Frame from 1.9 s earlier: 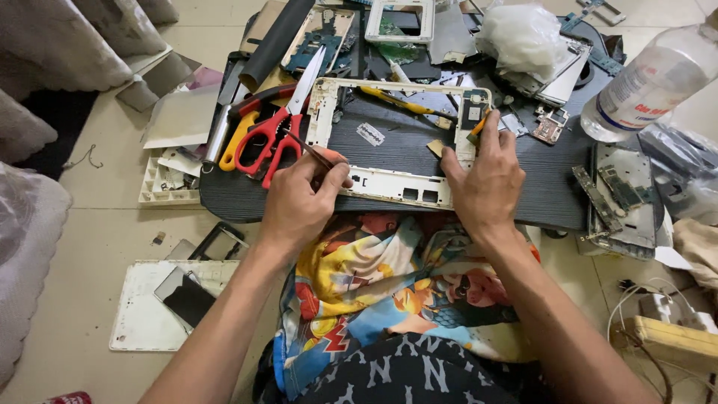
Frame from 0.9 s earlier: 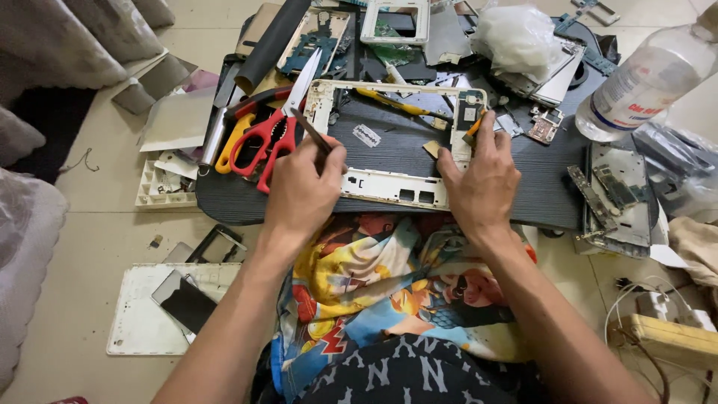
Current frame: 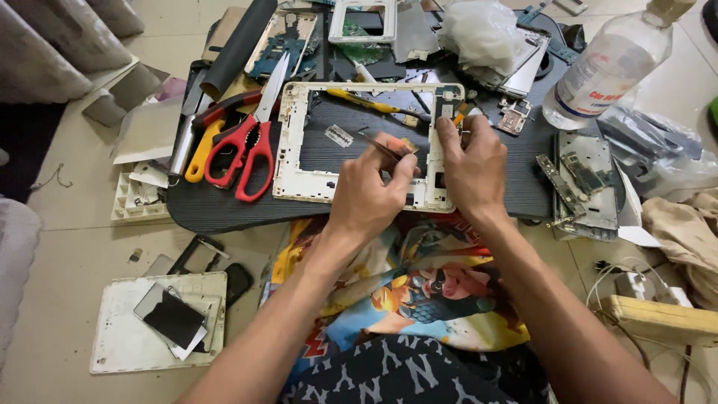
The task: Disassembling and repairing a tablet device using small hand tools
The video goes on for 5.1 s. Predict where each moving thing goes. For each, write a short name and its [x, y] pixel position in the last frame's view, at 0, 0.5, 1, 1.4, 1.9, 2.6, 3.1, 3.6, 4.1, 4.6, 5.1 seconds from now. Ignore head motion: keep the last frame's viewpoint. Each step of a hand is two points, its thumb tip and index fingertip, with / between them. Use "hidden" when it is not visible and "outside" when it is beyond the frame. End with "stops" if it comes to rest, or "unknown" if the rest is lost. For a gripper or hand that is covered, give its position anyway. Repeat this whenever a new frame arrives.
white tablet frame: [370, 146] [371, 146] [370, 146] [369, 148] [389, 126] [386, 129] [455, 79] [492, 48] [489, 45] [476, 55] [476, 55]
straight metal tweezers: [384, 150] [386, 151] [397, 151] [388, 154] [376, 157] [374, 159] [357, 148] [372, 153] [380, 169] stops
left hand: [412, 156]/[412, 156] [414, 161]/[416, 162] [422, 159]/[422, 161] [435, 176]/[436, 178] [411, 162]/[409, 162] [407, 161]/[408, 163] [364, 162]/[350, 155] [373, 171]/[355, 177] [381, 177]/[365, 175] [382, 181]/[366, 177] [382, 183]/[366, 178]
right hand: [449, 114]/[459, 123] [448, 115]/[458, 127] [445, 115]/[456, 125] [443, 117]/[454, 129] [478, 105]/[474, 117] [470, 109]/[469, 114] [528, 100]/[522, 115] [521, 85]/[540, 106] [511, 80]/[516, 93] [424, 144]/[434, 138] [402, 143]/[408, 140]

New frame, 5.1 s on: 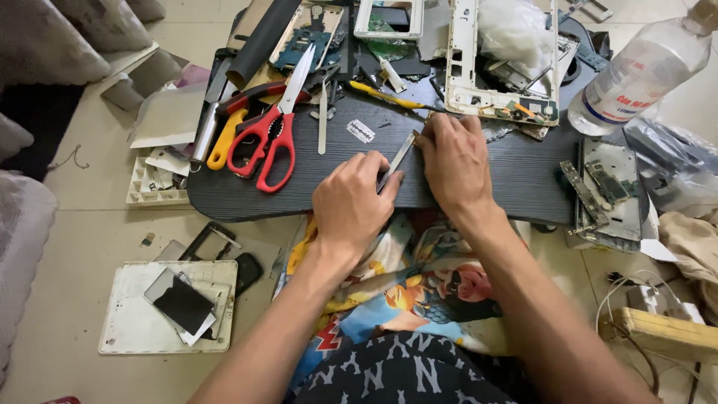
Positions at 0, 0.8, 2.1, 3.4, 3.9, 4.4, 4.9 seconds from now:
small gold square component: [418, 138] [430, 158] [435, 156] [436, 155] [429, 149] [440, 141] [446, 127]
left hand: [400, 180]/[383, 173] [400, 181]/[381, 175] [400, 175]/[383, 172] [405, 172]/[386, 169] [387, 122]/[383, 128] [381, 82]/[376, 86] [428, 131]/[427, 130]
right hand: [420, 140]/[426, 137] [434, 163]/[443, 155] [454, 148]/[455, 153] [441, 162]/[448, 154] [430, 161]/[432, 144] [435, 155]/[440, 138] [456, 131]/[453, 130]

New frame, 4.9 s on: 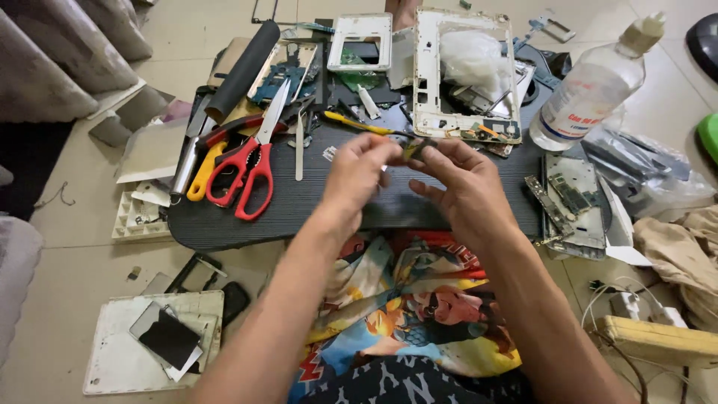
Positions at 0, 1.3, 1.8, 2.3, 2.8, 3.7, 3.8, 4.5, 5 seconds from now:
curved-tip metal tweezers: [300, 144] [297, 140] [396, 177] [477, 173] [475, 176] [470, 185] [470, 185] [485, 172] [498, 186]
double-edge razor blade: [331, 154] [331, 154] [331, 154] [331, 154] [341, 166] stops
left hand: [399, 151]/[400, 149] [300, 170]/[295, 157] [396, 210]/[392, 189] [338, 158]/[325, 133] [333, 157]/[331, 147] [337, 175]/[333, 163] [342, 175]/[335, 165] [343, 179]/[339, 169] [335, 167]/[330, 154]
right hand: [426, 150]/[423, 149] [487, 162]/[493, 152] [409, 187]/[420, 165] [487, 184]/[489, 167] [462, 171]/[463, 162] [428, 193]/[426, 185] [440, 185]/[437, 177] [480, 180]/[491, 156] [402, 188]/[402, 173]

